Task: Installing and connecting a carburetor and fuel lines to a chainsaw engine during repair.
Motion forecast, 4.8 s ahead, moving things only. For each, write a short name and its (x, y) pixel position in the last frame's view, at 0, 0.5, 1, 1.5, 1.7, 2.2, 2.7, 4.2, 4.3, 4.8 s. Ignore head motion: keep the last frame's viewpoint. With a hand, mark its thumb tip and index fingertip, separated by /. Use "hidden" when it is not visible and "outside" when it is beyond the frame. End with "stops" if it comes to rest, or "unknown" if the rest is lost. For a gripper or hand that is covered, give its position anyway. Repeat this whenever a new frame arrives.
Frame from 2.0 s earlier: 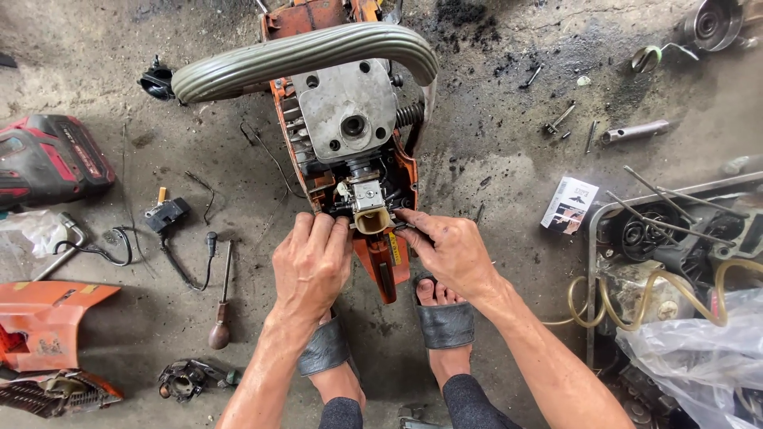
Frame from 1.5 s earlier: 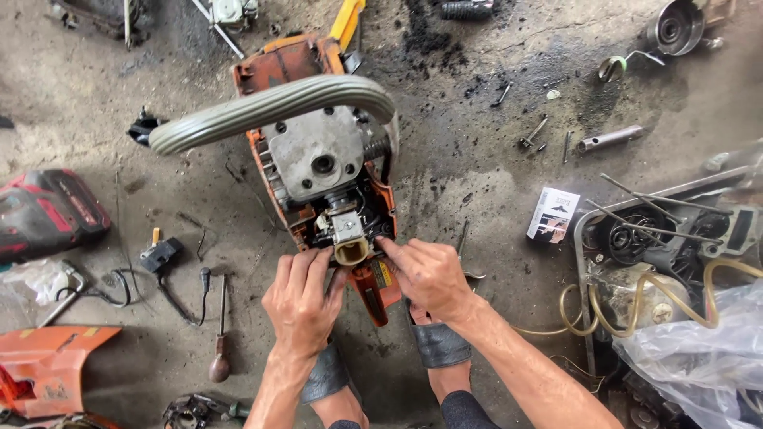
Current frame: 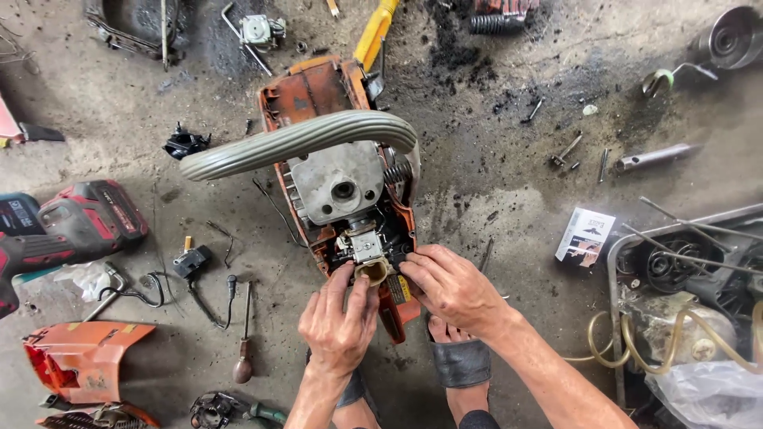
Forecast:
left hand: (378, 284)/(365, 277) (376, 283)/(368, 281) (374, 280)/(367, 276) (356, 274)/(363, 279) (351, 273)/(361, 279) (365, 282)/(364, 274) (345, 284)/(337, 276) (355, 280)/(355, 266) (354, 279)/(352, 269) (339, 286)/(345, 275)
right hand: (413, 282)/(404, 265) (421, 272)/(405, 262) (422, 265)/(405, 256) (419, 276)/(402, 259) (411, 281)/(402, 258) (406, 276)/(396, 261) (381, 282)/(378, 258) (383, 282)/(390, 257) (383, 283)/(389, 256) (382, 281)/(384, 258)

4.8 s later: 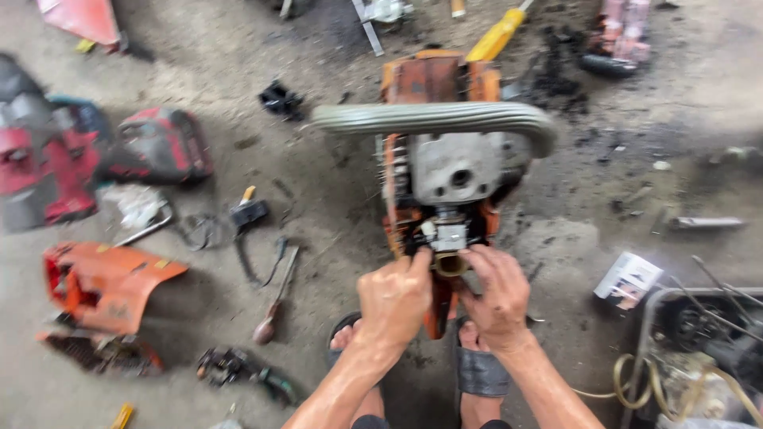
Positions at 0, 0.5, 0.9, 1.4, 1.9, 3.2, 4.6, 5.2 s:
thin steel hex key: hidden hidden hidden hidden hidden outside (269, 128) (443, 290)
long silver L-shaped hex key: outside outside outside outside outside (247, 14) stops
left hand: (414, 269)/(424, 259) (274, 349)/(259, 338) (276, 383)/(272, 385) (294, 211)/(290, 211) outside/(289, 2) outside (276, 138)/(286, 134) (444, 326)/(457, 338)
right hand: (459, 274)/(467, 253) (563, 277)/(568, 275) (525, 280)/(540, 283) (559, 286)/(558, 300) (561, 266)/(591, 242) outside unknown

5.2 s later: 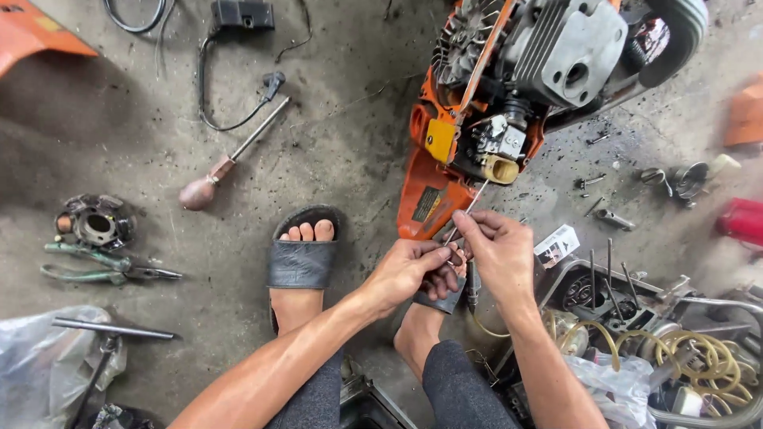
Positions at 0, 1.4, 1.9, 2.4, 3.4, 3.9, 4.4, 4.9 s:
thin steel hex key: (466, 212) (469, 208) (445, 222) (421, 237) (425, 234) (446, 223) (446, 228) (423, 240)
silver carburetor with tan intake elbow: (503, 144) (503, 144) (503, 144) (503, 144) (494, 165) (504, 157) (502, 159) (490, 167)
left hand: (448, 251)/(458, 266) (460, 255)/(459, 258) (434, 256)/(433, 259) (429, 259)/(432, 267) (436, 249)/(432, 250) (453, 232)/(450, 234) (454, 239)/(453, 241) (430, 247)/(430, 249)
right hand: (455, 213)/(454, 217) (461, 205)/(459, 213) (454, 209)/(453, 216) (495, 203)/(489, 208) (487, 165)/(521, 155) (500, 162)/(526, 136) (495, 167)/(525, 144) (480, 171)/(509, 162)

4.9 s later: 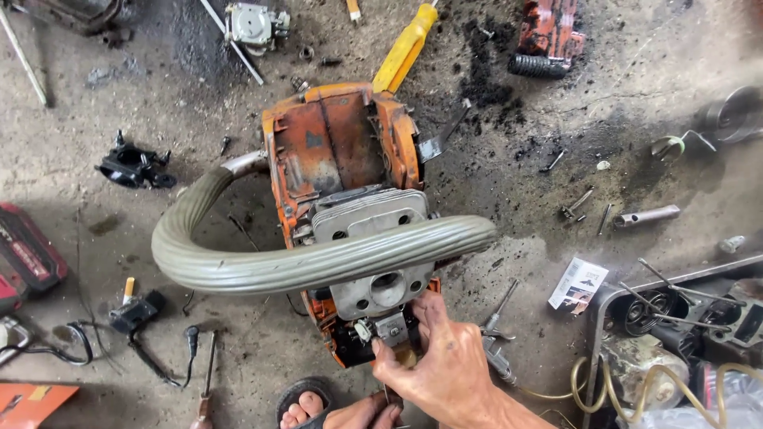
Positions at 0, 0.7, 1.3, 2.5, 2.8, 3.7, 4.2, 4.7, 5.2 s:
thin steel hex key: (386, 394) (363, 396) (312, 337) (373, 316) (378, 349) (361, 338) (348, 337) (350, 330) (388, 369)
silver carburetor with tan intake elbow: (391, 331) (386, 333) (391, 328) (393, 331) (385, 334) (398, 326) (393, 326) (396, 324) (406, 314)
left hand: (394, 403)/(398, 398) (389, 414)/(381, 405) (318, 347)/(321, 319) (384, 322)/(382, 300) (376, 362)/(378, 321) (360, 358)/(368, 311) (356, 364)/(362, 325) (352, 366)/(354, 329) (384, 407)/(398, 419)
right hand: (380, 346)/(414, 306) (378, 348)/(413, 286) (405, 346)/(427, 310) (409, 339)/(448, 333) (404, 343)/(427, 328) (397, 334)/(448, 327) (392, 334)/(446, 327) (397, 333)/(443, 323) (407, 328)/(436, 313)

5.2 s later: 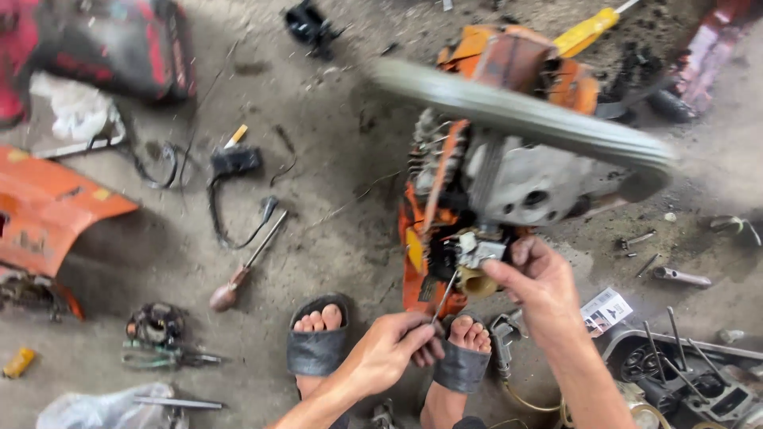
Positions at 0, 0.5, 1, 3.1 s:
thin steel hex key: (445, 297) (444, 301) (441, 315) (441, 284)
silver carburetor with tan intake elbow: (483, 255) (485, 250) (483, 252) (474, 242)
left hand: (430, 327)/(438, 343) (427, 325)/(432, 348) (434, 344)/(448, 360) (438, 321)/(428, 310)
right hand: (486, 263)/(514, 263) (496, 260)/(518, 254) (492, 261)/(510, 249) (431, 293)/(426, 291)

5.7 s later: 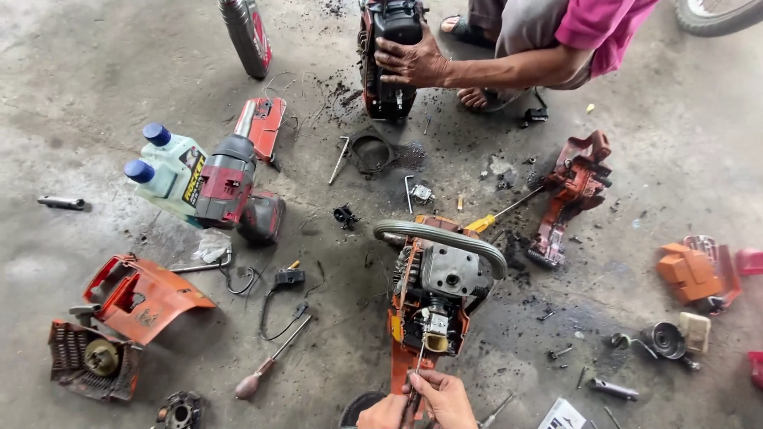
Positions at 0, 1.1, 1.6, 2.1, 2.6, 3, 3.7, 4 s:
left hand: (415, 402)/(410, 410) (411, 406)/(409, 398) (411, 408)/(417, 414) (411, 408)/(409, 398) (395, 402)/(417, 410) (417, 401)/(409, 405) (420, 386)/(425, 390) (427, 386)/(426, 389)
right hand: (414, 372)/(406, 381) (410, 372)/(409, 382) (412, 372)/(409, 383) (413, 371)/(409, 379) (417, 369)/(408, 375) (412, 368)/(417, 378) (414, 363)/(415, 376) (413, 363)/(425, 376)

